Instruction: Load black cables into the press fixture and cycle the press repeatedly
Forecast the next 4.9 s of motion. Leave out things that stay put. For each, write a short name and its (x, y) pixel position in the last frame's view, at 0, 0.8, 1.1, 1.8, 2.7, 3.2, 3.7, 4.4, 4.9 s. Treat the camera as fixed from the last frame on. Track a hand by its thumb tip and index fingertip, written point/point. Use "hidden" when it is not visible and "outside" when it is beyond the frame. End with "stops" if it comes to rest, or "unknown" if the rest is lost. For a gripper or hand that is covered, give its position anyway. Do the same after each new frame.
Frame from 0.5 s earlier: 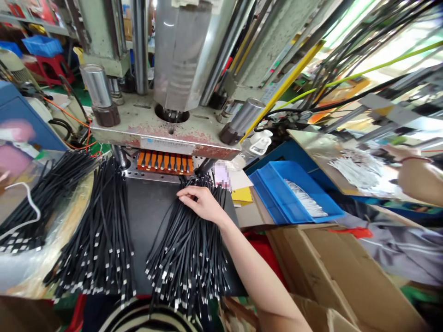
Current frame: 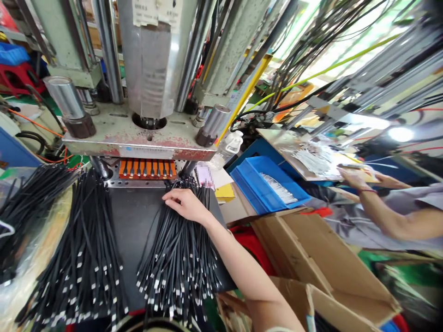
bunch of black cables: (147, 169) (147, 169) (147, 169) (147, 169) (145, 177) (148, 177) (151, 176) (161, 191) (160, 216)
flat black cable: hidden hidden (86, 198) (128, 215) (135, 231) stops
flat black cable: hidden (145, 244) (140, 239) (131, 220) (139, 227) stops
right hand: (167, 202)/(162, 202) (159, 210)/(154, 208) (137, 211)/(140, 190) (119, 226)/(118, 245) unknown

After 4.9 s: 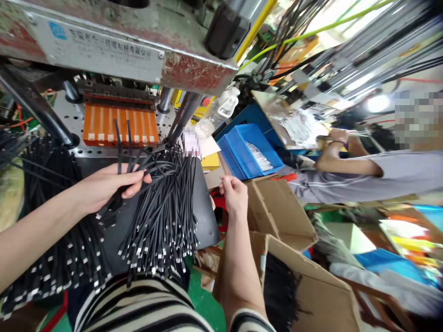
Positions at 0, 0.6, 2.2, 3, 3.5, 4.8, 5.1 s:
bunch of black cables: (128, 180) (148, 177) hidden outside hidden hidden hidden
flat black cable: (105, 203) (105, 203) (105, 203) (98, 210) (96, 125) (69, 118) (69, 118)
flat black cable: (110, 198) (110, 198) (110, 198) (101, 207) (105, 113) (76, 117) (76, 117)
left hand: (151, 171)/(151, 183) (164, 175)/(164, 186) unknown
right hand: (226, 169)/(221, 172) (168, 178)/(168, 172) (176, 187)/(173, 182) (85, 209)/(92, 210) (88, 106)/(91, 111) (163, 155)/(172, 160) (173, 163)/(177, 170)

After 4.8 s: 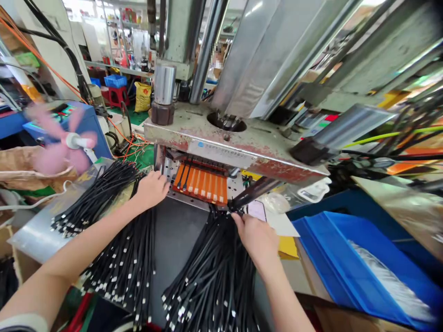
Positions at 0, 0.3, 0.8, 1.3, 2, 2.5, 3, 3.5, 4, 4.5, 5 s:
flat black cable: hidden hidden (174, 210) (190, 202) (197, 178) (199, 177) (193, 181) (197, 178) (201, 174) stops
flat black cable: hidden hidden (213, 209) (219, 209) (217, 182) (218, 171) (204, 182) (211, 182) (221, 182) stops
left hand: (171, 183)/(167, 179) (159, 192)/(155, 192) (185, 177)/(182, 179) (211, 161)/(199, 165) (217, 160)/(212, 149) (191, 190)/(194, 190) (202, 167)/(202, 164) (207, 174)/(208, 170) (193, 197)/(200, 187) (208, 168)/(209, 162) (224, 215)/(221, 213)
right hand: (228, 212)/(235, 220) (235, 224)/(238, 234) (193, 211)/(184, 208) (169, 218)/(166, 221) (185, 187)/(186, 193) (198, 167)/(195, 170) (201, 170)/(202, 171) (223, 196)/(223, 195) (230, 200)/(224, 199) (248, 237)/(253, 250) (244, 230)/(246, 237)

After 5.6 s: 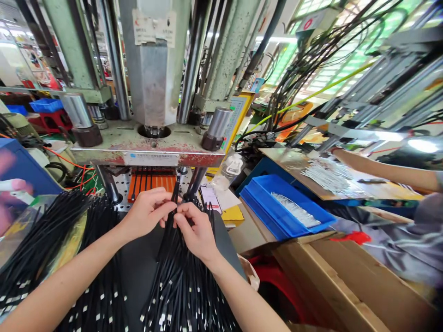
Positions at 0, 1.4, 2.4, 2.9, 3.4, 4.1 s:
flat black cable: (167, 226) (160, 176) (156, 187) (156, 187) hidden hidden
flat black cable: (172, 221) (165, 180) (162, 187) (162, 187) hidden hidden
flat black cable: hidden hidden hidden hidden (140, 230) (175, 175)
flat black cable: hidden hidden hidden hidden (164, 219) (185, 164)
left hand: (176, 203)/(175, 209) (155, 207)/(163, 198) (139, 191)/(141, 190) (112, 201)/(109, 205) (172, 197)/(171, 193) (180, 187)/(176, 173)
right hand: (176, 213)/(176, 218) (161, 183)/(161, 187) (186, 205)/(189, 210) (192, 217)/(191, 217) (162, 213)/(159, 222) (170, 178)/(171, 183)

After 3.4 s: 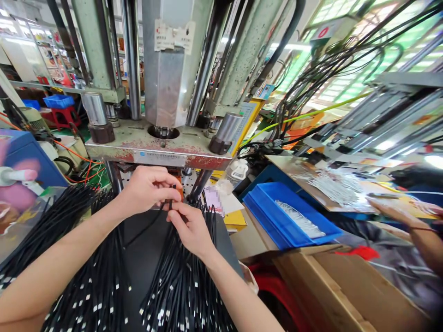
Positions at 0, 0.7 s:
flat black cable: (149, 224) (182, 175)
flat black cable: (170, 217) (192, 166)
left hand: (181, 196)/(180, 192) (187, 187)/(183, 174)
right hand: (169, 211)/(165, 219) (176, 178)/(176, 183)

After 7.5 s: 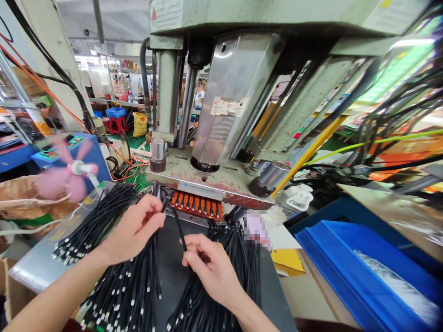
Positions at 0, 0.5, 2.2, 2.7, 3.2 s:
flat black cable: (183, 240) (175, 245) hidden hidden hidden
flat black cable: (157, 231) (168, 250) hidden hidden hidden
left hand: (161, 213)/(159, 217) (172, 205)/(170, 210) unknown
right hand: (184, 250)/(178, 247) (167, 253)/(170, 260) unknown

